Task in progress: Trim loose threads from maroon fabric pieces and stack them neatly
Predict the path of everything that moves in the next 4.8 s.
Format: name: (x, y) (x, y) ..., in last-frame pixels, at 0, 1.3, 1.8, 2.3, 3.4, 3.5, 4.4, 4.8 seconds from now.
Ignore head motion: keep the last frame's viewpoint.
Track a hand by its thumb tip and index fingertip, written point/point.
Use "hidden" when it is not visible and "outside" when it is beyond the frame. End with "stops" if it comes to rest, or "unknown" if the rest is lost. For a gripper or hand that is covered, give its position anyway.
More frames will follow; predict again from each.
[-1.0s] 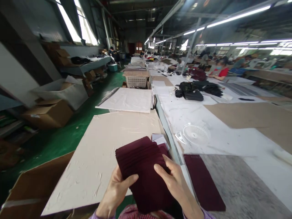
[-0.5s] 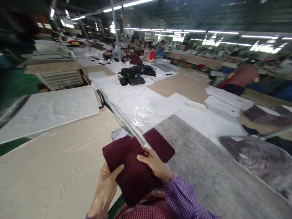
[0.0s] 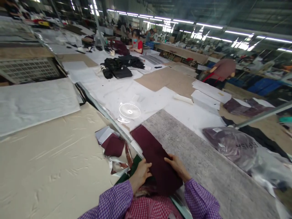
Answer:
stack of maroon fabric pieces: (162, 169) (157, 154) (157, 155) (155, 154) (154, 152) (154, 152) (155, 153) (156, 153)
left hand: (153, 164)/(152, 157) (148, 152)/(148, 156) (149, 153)/(149, 157) unknown
right hand: (163, 158)/(162, 158) (160, 147)/(159, 147) (160, 148)/(160, 147) (160, 148)/(160, 146) (154, 138)/(153, 137) (154, 138)/(153, 137) (159, 145)/(160, 143) (164, 150)/(165, 151)

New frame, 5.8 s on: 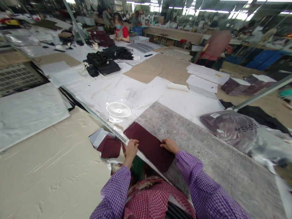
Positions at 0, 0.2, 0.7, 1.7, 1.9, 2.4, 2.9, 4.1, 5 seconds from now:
left hand: (137, 144)/(139, 142) (137, 144)/(138, 142) (137, 144)/(138, 143) (137, 145)/(139, 144) (140, 145)/(139, 145) (142, 148)/(141, 146) (140, 146)/(140, 148) (136, 144)/(136, 145) (143, 149)/(144, 150)
right hand: (161, 146)/(162, 146) (161, 146)/(162, 146) (161, 146)/(162, 146) (162, 146)/(163, 144) (161, 146)/(163, 142) (152, 142)/(147, 137) (153, 139)/(154, 138) (152, 137)/(153, 135) (150, 146)/(146, 142)

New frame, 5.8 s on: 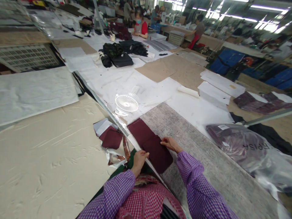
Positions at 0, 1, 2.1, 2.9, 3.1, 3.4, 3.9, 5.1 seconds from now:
left hand: (148, 152)/(147, 154) (149, 152)/(149, 157) (148, 154)/(147, 151) (149, 153)/(145, 151) (148, 153)/(144, 151) (148, 153)/(148, 146) (149, 153)/(152, 148) (143, 148)/(143, 142)
right hand: (161, 143)/(162, 143) (161, 144)/(162, 145) (161, 144)/(160, 143) (163, 148)/(165, 150) (163, 148)/(165, 149) (163, 148)/(164, 143) (158, 142)/(157, 137) (164, 138)/(162, 137)

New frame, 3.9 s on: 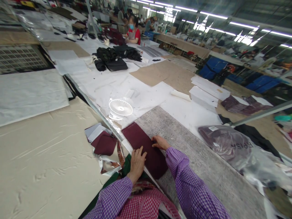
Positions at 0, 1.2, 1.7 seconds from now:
left hand: (144, 158)/(147, 153) (138, 153)/(138, 146) (136, 156)/(138, 152)
right hand: (153, 146)/(152, 141) (159, 142)/(157, 140) (161, 152)/(159, 151)

